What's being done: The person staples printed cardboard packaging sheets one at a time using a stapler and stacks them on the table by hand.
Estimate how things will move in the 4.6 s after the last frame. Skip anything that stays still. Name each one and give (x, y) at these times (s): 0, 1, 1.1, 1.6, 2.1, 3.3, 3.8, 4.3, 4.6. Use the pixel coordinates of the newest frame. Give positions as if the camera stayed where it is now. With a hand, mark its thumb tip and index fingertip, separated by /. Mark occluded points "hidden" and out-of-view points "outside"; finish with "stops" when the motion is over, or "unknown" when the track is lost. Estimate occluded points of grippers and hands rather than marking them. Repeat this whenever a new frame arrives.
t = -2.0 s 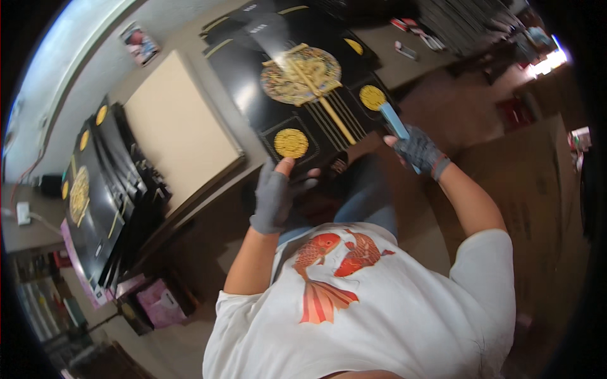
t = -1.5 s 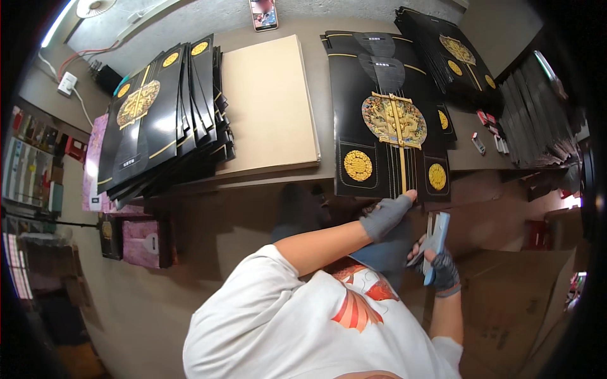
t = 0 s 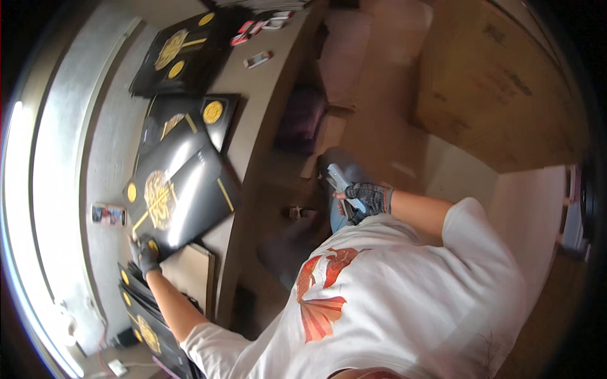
light blue stapler: (345, 186) (287, 199) (277, 203) (277, 204) (281, 147) (296, 196) (333, 162) (331, 168) (337, 165)
black and gold packaging sheet: (163, 199) (174, 195) (177, 196) (181, 195) (183, 202) (185, 189) (185, 194) (136, 333) (138, 328)
left hand: (141, 236)/(132, 234) (250, 226)/(259, 220) (253, 231)/(260, 218) (258, 225)/(268, 217) (236, 258)/(234, 244) (258, 224)/(273, 212) (241, 246)/(256, 229) (165, 365)/(167, 363) (166, 357)/(179, 354)
right hand: (338, 195)/(336, 198) (301, 219)/(289, 202) (293, 227)/(279, 209) (288, 225)/(287, 209) (282, 166)/(288, 156) (302, 214)/(304, 207) (331, 173)/(325, 171) (330, 178)/(326, 177) (336, 177)/(332, 176)

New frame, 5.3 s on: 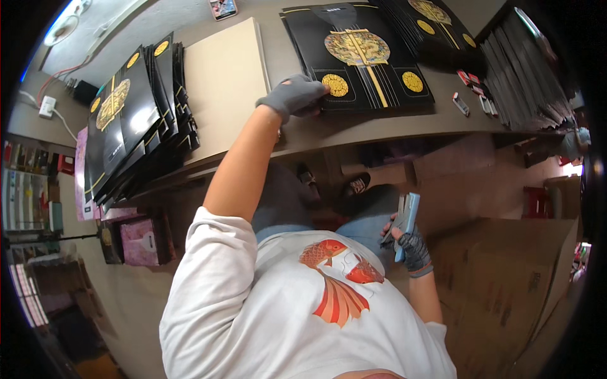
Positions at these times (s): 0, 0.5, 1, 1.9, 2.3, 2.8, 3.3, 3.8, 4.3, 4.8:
light blue stapler: (407, 221) (385, 185) (376, 181) (428, 167) (406, 190) (429, 219) (420, 207) (387, 186) (367, 183) (419, 159)
black and gold packaging sheet: (357, 47) (362, 88) (362, 87) (357, 92) (360, 85) (316, 74) (304, 60) (317, 74) (321, 81) (322, 80)
left hand: (330, 93)/(320, 101) (353, 157)/(355, 157) (356, 160)/(359, 157) (322, 161)/(328, 153) (378, 161)/(383, 176) (223, 78)/(222, 64) (357, 141)/(347, 158) (336, 157)/(347, 165) (337, 168)/(342, 170) (297, 164)/(300, 145)
right hand: (394, 229)/(393, 218) (376, 207)/(376, 188) (365, 199)/(369, 194) (416, 173)/(422, 178) (393, 195)/(389, 196) (423, 228)/(413, 217) (410, 220)/(409, 207) (383, 208)/(380, 189) (359, 203)/(368, 185) (406, 167)/(409, 168)

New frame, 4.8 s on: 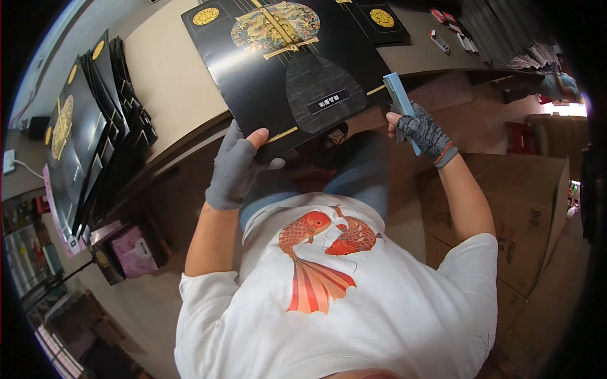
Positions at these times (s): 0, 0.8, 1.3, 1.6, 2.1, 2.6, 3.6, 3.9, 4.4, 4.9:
light blue stapler: (400, 102) (395, 130) (402, 151) (393, 151) (393, 154) (383, 151) (371, 133) (371, 132) (425, 112) (419, 119)
black and gold packaging sheet: (277, 32) (213, 8) (61, 129) stops
black and gold packaging sheet: outside outside outside outside outside outside (336, 32) (340, 34) (336, 34) (335, 36)
left hand: (265, 130)/(264, 108) (164, 121)/(149, 111) (58, 194)/(46, 194) (262, 44)/(252, 60) (278, 43)/(265, 49) (290, 37)/(272, 42) (336, 116)/(343, 108) (344, 122)/(350, 112) (308, 119)/(308, 100) (322, 136)/(325, 112)
right hand: (387, 112)/(390, 113) (385, 145)/(384, 139) (395, 157)/(385, 152) (383, 163)/(378, 154) (385, 172)/(381, 157) (376, 173)/(372, 153) (362, 153)/(357, 140) (359, 152)/(363, 148) (411, 119)/(411, 122) (404, 124)/(412, 134)

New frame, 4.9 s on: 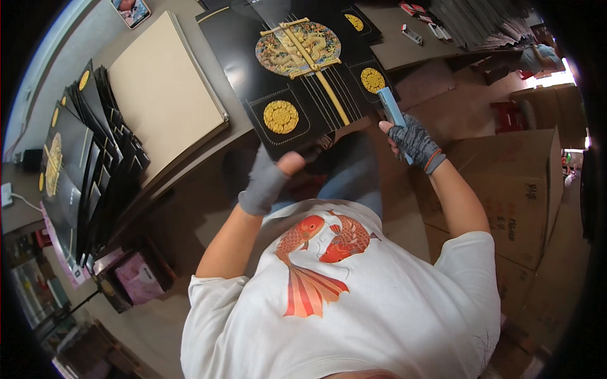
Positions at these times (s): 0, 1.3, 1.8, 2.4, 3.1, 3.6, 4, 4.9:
light blue stapler: (394, 116) (399, 168) (353, 140) (326, 145) (369, 104) (361, 125) (373, 139) (375, 148)
black and gold packaging sheet: (298, 49) (206, 43) (234, 47) (240, 56) (233, 60) (166, 43) (54, 166) (55, 158)
left hand: (298, 147)/(300, 123) (270, 101)/(268, 111) (282, 129)/(288, 132) (284, 140)/(289, 140) (245, 152)/(245, 137) (121, 152)/(106, 133) (57, 240)/(53, 237) (277, 62)/(285, 66)
right hand: (380, 123)/(389, 132) (393, 186)/(383, 169) (354, 166)/(348, 148) (322, 171)/(329, 154) (358, 117)/(367, 119) (355, 141)/(356, 140) (369, 147)/(360, 147) (369, 161)/(363, 152)

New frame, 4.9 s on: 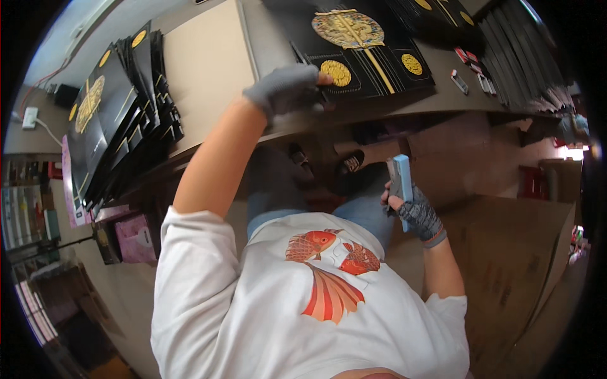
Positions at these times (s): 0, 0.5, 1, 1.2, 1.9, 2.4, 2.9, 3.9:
light blue stapler: (402, 185) (388, 174) (399, 168) (441, 156) (420, 168) (443, 208) (417, 206) (364, 185)
black and gold packaging sheet: (347, 29) (368, 71) (370, 71) (370, 71) (363, 61) (315, 76) (310, 70) (320, 65)
left hand: (330, 76)/(336, 82) (358, 149)/(365, 144) (356, 150)/(358, 138) (343, 146)/(346, 136) (394, 162)/(386, 158) (200, 72)/(208, 53) (294, 76)/(280, 73) (326, 159)/(328, 151)
right hand: (393, 196)/(389, 186) (377, 193)/(381, 183) (388, 183)/(390, 179) (429, 161)/(429, 168) (408, 171)/(406, 181) (440, 220)/(428, 205) (407, 222)/(403, 205) (352, 207)/(361, 197)

